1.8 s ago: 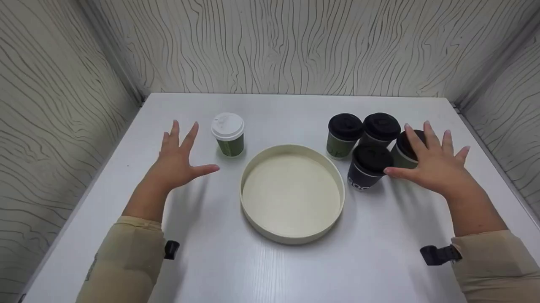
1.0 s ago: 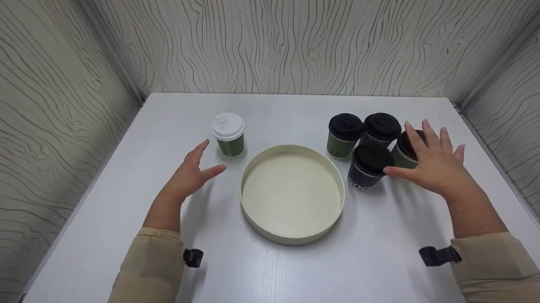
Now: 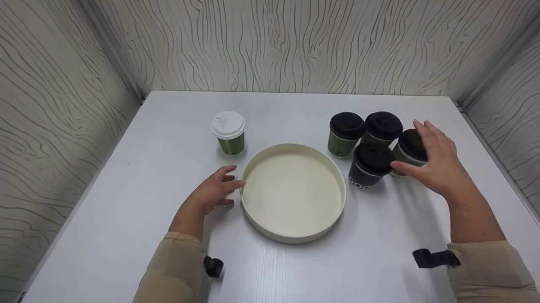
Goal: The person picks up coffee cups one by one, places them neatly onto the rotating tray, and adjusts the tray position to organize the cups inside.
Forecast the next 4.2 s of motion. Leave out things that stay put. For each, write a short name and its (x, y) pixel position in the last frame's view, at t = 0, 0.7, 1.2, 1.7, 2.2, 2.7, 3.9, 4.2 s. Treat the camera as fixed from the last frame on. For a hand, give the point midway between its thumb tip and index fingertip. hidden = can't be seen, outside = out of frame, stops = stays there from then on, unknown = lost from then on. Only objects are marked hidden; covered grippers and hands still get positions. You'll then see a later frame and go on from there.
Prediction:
left hand: (248, 181) (254, 182) (255, 185) (254, 189) stops
right hand: (411, 149) (422, 154) (426, 158) (425, 162) (408, 167) (396, 168) (386, 169) (385, 169)

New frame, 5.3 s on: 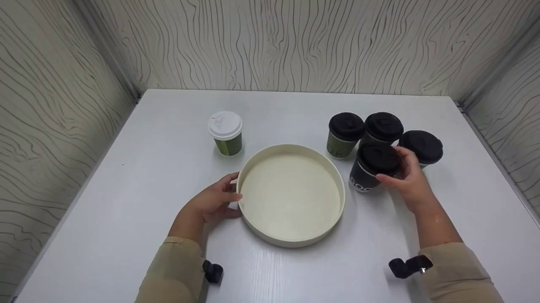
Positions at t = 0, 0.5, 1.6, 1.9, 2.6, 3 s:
dark gray cup with black lid: (373, 167) (371, 160) (349, 150) (339, 150) (317, 149) (307, 146)
right hand: (391, 170) (389, 163) (366, 152) (356, 151) (332, 150) (323, 147)

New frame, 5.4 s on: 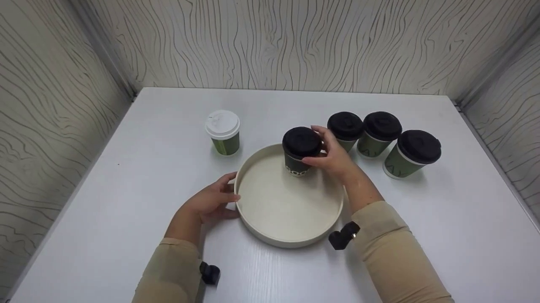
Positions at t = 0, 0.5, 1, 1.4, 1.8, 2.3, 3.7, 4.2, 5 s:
right hand: (314, 150) (317, 147) (317, 148) (320, 146) (329, 143) (351, 138) (435, 131) (455, 137) (443, 149)

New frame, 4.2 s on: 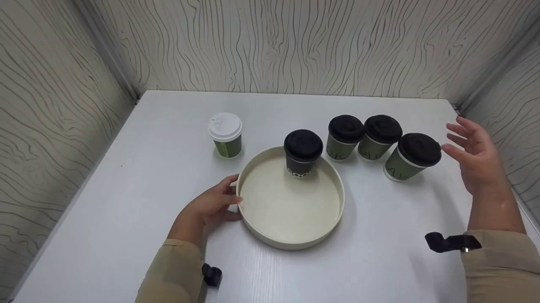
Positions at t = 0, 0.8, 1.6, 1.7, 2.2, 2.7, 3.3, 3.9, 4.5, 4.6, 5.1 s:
green cup with black lid: (412, 157) (412, 157) (412, 157) (411, 156) (412, 156) (411, 156) (413, 158) (409, 157) (396, 153) (393, 153) (382, 151)
right hand: (454, 140) (443, 151) (429, 156) (428, 157) (427, 159) (426, 160) (428, 161) (426, 162) (414, 159) (412, 158) (401, 155)

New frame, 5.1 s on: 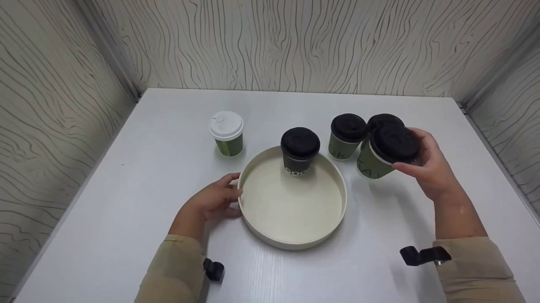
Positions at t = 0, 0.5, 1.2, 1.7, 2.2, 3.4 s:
dark gray cup with black lid: (299, 151) (296, 151) (294, 151) (289, 152) (288, 152) (281, 152)
green cup with black lid: (386, 151) (378, 148) (354, 146) (344, 146) (337, 148) (324, 152)
right hand: (405, 155) (396, 151) (372, 149) (362, 149) (355, 149) (339, 151)

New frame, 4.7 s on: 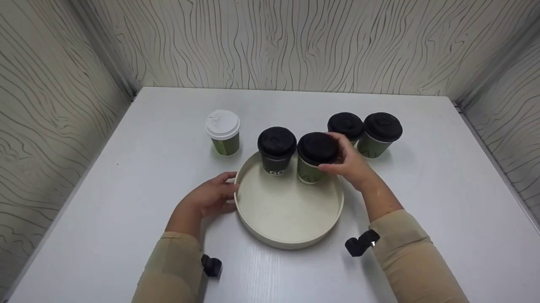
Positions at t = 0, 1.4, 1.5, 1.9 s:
right hand: (329, 158) (328, 157) (330, 156) (341, 149)

